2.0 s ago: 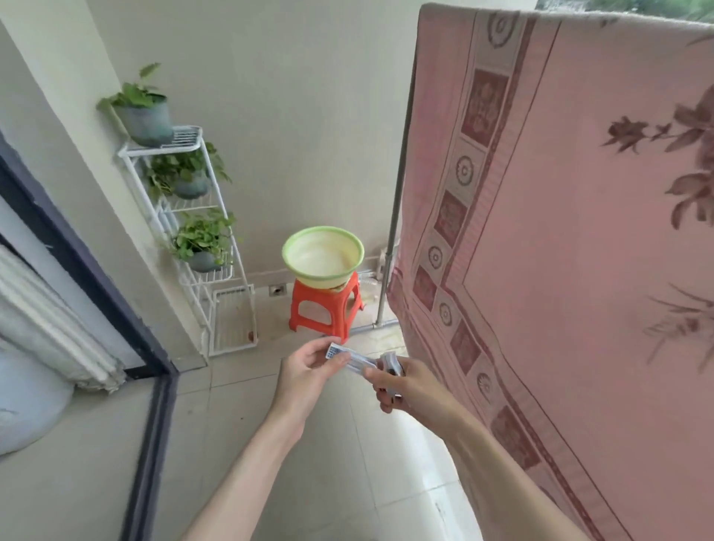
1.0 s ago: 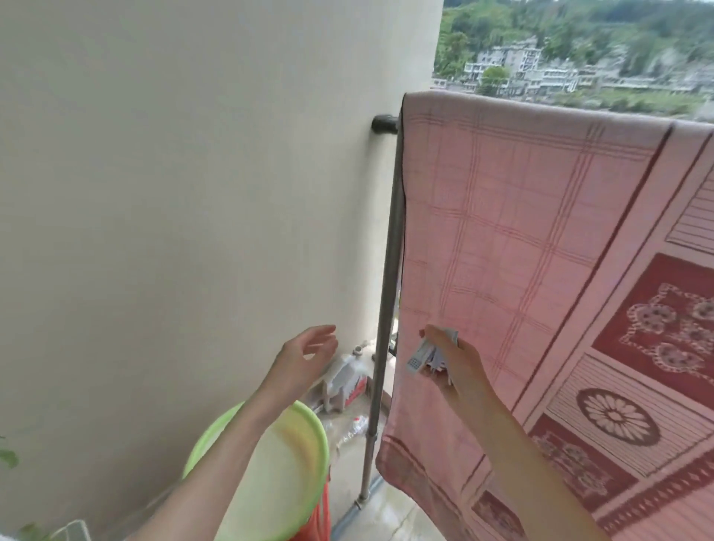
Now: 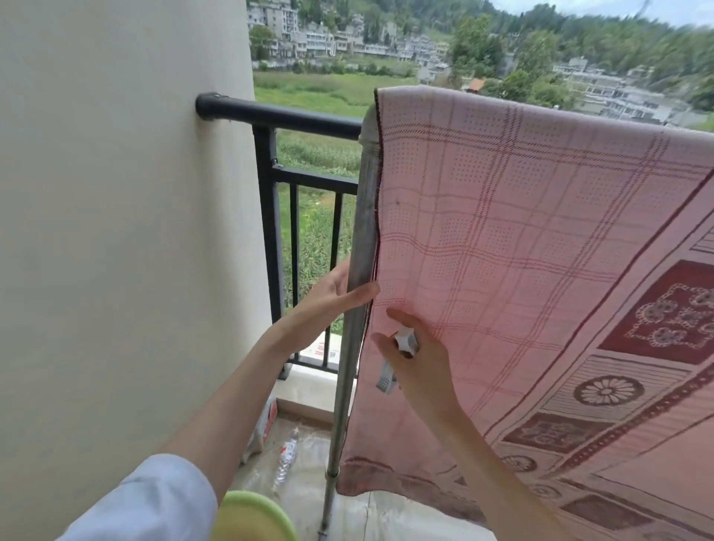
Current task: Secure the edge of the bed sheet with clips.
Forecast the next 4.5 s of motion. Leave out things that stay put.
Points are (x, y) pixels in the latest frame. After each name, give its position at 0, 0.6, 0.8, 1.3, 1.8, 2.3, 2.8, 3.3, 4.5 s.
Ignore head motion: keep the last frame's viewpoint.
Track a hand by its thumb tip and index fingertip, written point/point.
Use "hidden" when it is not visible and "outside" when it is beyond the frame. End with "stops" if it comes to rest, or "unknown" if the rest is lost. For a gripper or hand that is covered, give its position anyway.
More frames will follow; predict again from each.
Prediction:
pink patterned bed sheet: (535, 301) (544, 318) (545, 319) (552, 309) (551, 319) (542, 335) (539, 345) (543, 341) (517, 315)
grey plastic clip: (387, 377) (363, 334) (367, 338) (354, 334) (342, 343) (340, 353) (357, 349) (370, 315) (329, 325)
grey plastic clip: (406, 341) (389, 305) (392, 307) (377, 298) (363, 311) (376, 332) (376, 387) (407, 357) (309, 387)
left hand: (385, 289)/(382, 256) (356, 273)/(375, 278) (355, 283)/(372, 284) (346, 260)/(355, 269) (341, 285)/(350, 289) (353, 286)/(355, 279) (350, 279)/(354, 278) (339, 272)/(344, 272) (347, 285)/(344, 288)
right hand: (375, 332)/(380, 309) (359, 294)/(365, 294) (360, 299)/(366, 303) (348, 289)/(352, 299) (338, 300)/(343, 301) (351, 319)/(349, 328) (370, 344)/(363, 352) (382, 321)/(384, 319) (318, 343)/(304, 344)

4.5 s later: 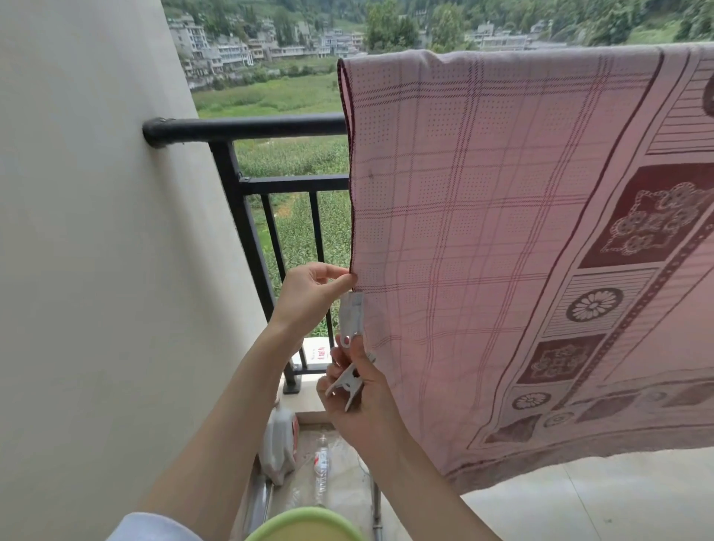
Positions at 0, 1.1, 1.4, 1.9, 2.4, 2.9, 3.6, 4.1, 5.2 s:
pink patterned bed sheet: (530, 257) (529, 257) (497, 269) (455, 324) (465, 327) (474, 334) (454, 339) (446, 344) (450, 348)
grey plastic clip: (351, 316) (350, 298) (351, 306) stops
grey plastic clip: (349, 382) (346, 351) (395, 410) (392, 413) (435, 435) (466, 452) (402, 438) (388, 447) (356, 443)
left hand: (360, 272)/(357, 276) (357, 271)/(352, 276) (314, 347)/(328, 336) (367, 403)/(372, 395) (359, 400)/(365, 398) (362, 403)/(367, 403) (360, 407)/(367, 402) (368, 408)/(368, 403) (368, 406)/(365, 408)
right hand: (345, 337)/(333, 342) (331, 316)/(323, 312) (369, 410)/(373, 420) (373, 406)/(383, 402) (423, 434)/(423, 436) (454, 456)/(449, 452) (382, 431)/(381, 429) (373, 442)/(377, 444) (354, 456)/(347, 453)

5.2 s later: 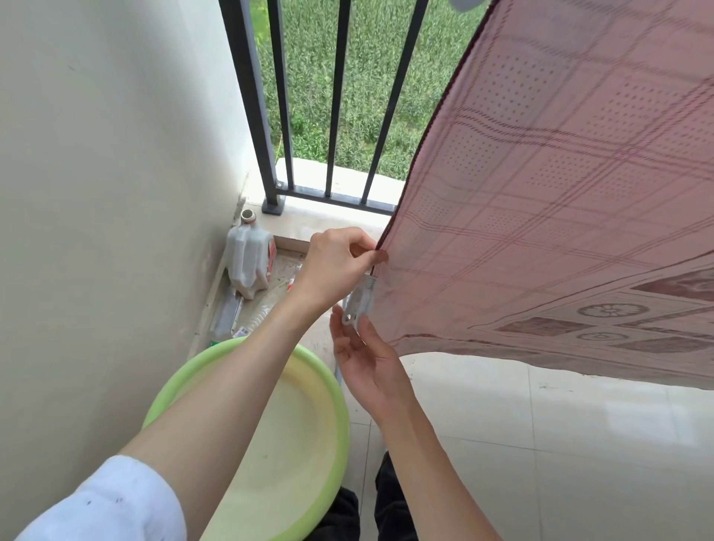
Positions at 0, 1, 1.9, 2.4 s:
pink patterned bed sheet: (563, 195) (571, 201) (524, 143) (524, 143)
grey plastic clip: (358, 300) (367, 287) hidden hidden
left hand: (384, 253)/(380, 254) (378, 251)/(373, 258) (476, 332)/(429, 282) unknown
right hand: (355, 319)/(339, 306) (348, 304)/(346, 306) (539, 331)/(524, 292) unknown

